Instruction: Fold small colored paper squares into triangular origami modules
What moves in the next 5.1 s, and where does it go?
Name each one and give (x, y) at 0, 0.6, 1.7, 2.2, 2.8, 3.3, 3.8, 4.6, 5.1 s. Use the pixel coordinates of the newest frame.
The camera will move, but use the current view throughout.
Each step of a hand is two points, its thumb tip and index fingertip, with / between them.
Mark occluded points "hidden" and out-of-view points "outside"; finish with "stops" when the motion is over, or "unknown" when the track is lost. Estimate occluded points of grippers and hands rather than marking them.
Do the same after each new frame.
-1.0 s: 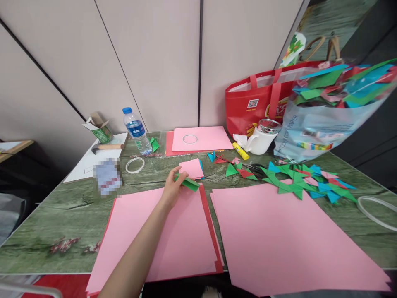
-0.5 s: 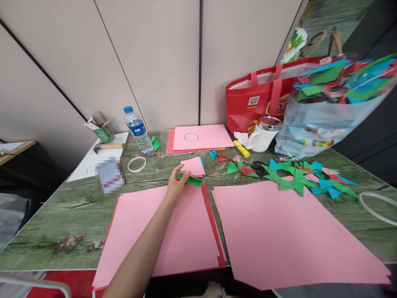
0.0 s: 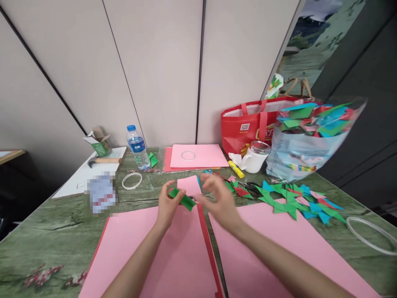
green origami paper square: (184, 199) (189, 193) (191, 189) (190, 190) (190, 192) (191, 192) (190, 192) (190, 193) (191, 195)
left hand: (185, 190)/(176, 182) (181, 198)/(189, 193) (189, 202)/(186, 184) (188, 199)/(183, 185) (188, 197)/(178, 182) (188, 198)/(176, 182) stops

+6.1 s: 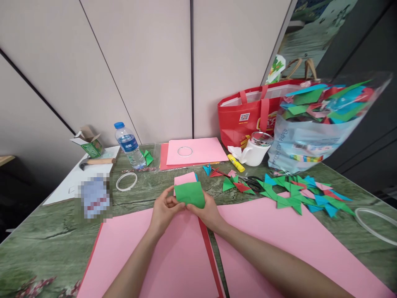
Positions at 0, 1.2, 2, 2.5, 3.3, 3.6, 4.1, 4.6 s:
left hand: (185, 203)/(177, 185) (185, 203)/(181, 190) (179, 196)/(168, 190) (179, 197)/(179, 190) (186, 202)/(186, 193) (188, 204)/(186, 191) (188, 203)/(187, 191) (190, 205)/(188, 194)
right hand: (189, 205)/(189, 193) (187, 205)/(187, 199) (191, 200)/(195, 200) (192, 205)/(184, 199) (190, 201)/(203, 193) (190, 200)/(202, 184) (190, 200)/(197, 186) (190, 200)/(198, 186)

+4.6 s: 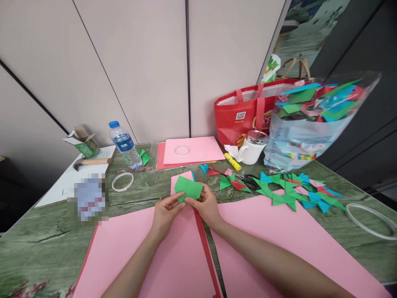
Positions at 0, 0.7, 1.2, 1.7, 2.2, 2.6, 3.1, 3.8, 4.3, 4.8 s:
green origami paper square: (189, 189) (186, 188) (183, 186) (182, 188) (185, 190) (180, 192) (182, 194) (180, 195) (184, 193) (185, 191)
left hand: (186, 204)/(185, 194) (185, 203)/(182, 194) (183, 203)/(183, 196) (181, 203)/(180, 193) (184, 206)/(184, 195) (176, 205)/(178, 194) (173, 196)/(174, 186) (174, 197)/(175, 186) (179, 200)/(180, 187) (183, 203)/(180, 188)
right hand: (187, 199)/(195, 185) (186, 201)/(190, 190) (186, 200)/(188, 196) (187, 202)/(189, 199) (186, 202)/(191, 189) (191, 201)/(190, 188) (188, 201)/(188, 198) (183, 211)/(180, 203) (185, 202)/(187, 202) (187, 198)/(192, 198)

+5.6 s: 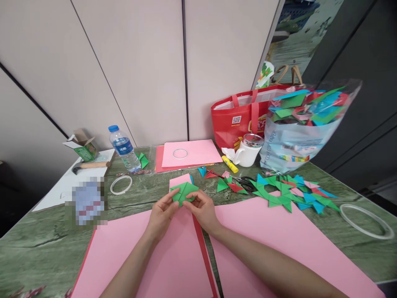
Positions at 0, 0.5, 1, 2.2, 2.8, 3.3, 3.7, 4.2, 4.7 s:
left hand: (178, 202)/(178, 189) (182, 205)/(177, 189) (183, 205)/(177, 190) (181, 205)/(178, 190) (180, 205)/(177, 189) (182, 205)/(178, 189) (182, 203)/(179, 211) (183, 206)/(177, 214) (182, 205)/(181, 213)
right hand: (184, 203)/(186, 200) (184, 203)/(187, 199) (184, 203)/(191, 200) (181, 209)/(184, 197) (184, 203)/(186, 196) (186, 202)/(191, 190) (186, 202)/(189, 186) (185, 205)/(181, 197) (185, 204)/(181, 197)

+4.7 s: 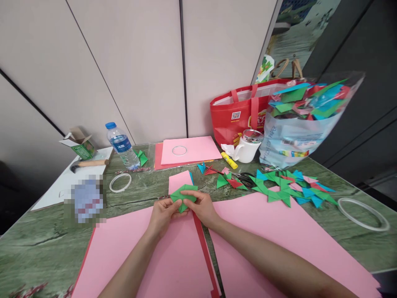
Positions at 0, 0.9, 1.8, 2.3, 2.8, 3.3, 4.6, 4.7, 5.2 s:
green origami paper square: (185, 196) (186, 196) (186, 197) (186, 199) (188, 195) (182, 195) (176, 196) (176, 194) (180, 193)
left hand: (182, 202)/(181, 210) (188, 203)/(184, 213) (183, 201)/(179, 214) (180, 199)/(178, 216) (181, 200)/(177, 184) (175, 198)/(176, 189) (173, 198)/(173, 188) (174, 198)/(174, 188) (180, 203)/(179, 190)
right hand: (185, 201)/(181, 194) (187, 198)/(185, 193) (186, 198)/(185, 193) (185, 201)/(184, 195) (188, 196)/(188, 192) (189, 196)/(186, 192) (179, 211)/(179, 200) (180, 208)/(180, 201) (183, 200)/(188, 200)

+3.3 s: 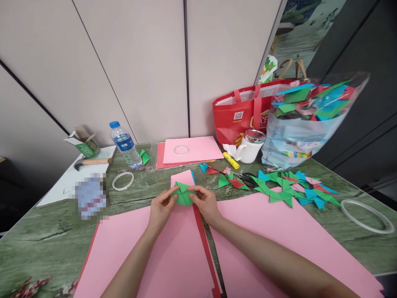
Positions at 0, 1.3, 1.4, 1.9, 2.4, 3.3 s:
right hand: (190, 195)/(188, 190) (181, 209)/(180, 199) (181, 207)/(182, 200) (185, 199)/(190, 198) (186, 199)/(189, 194) (186, 198)/(188, 194)

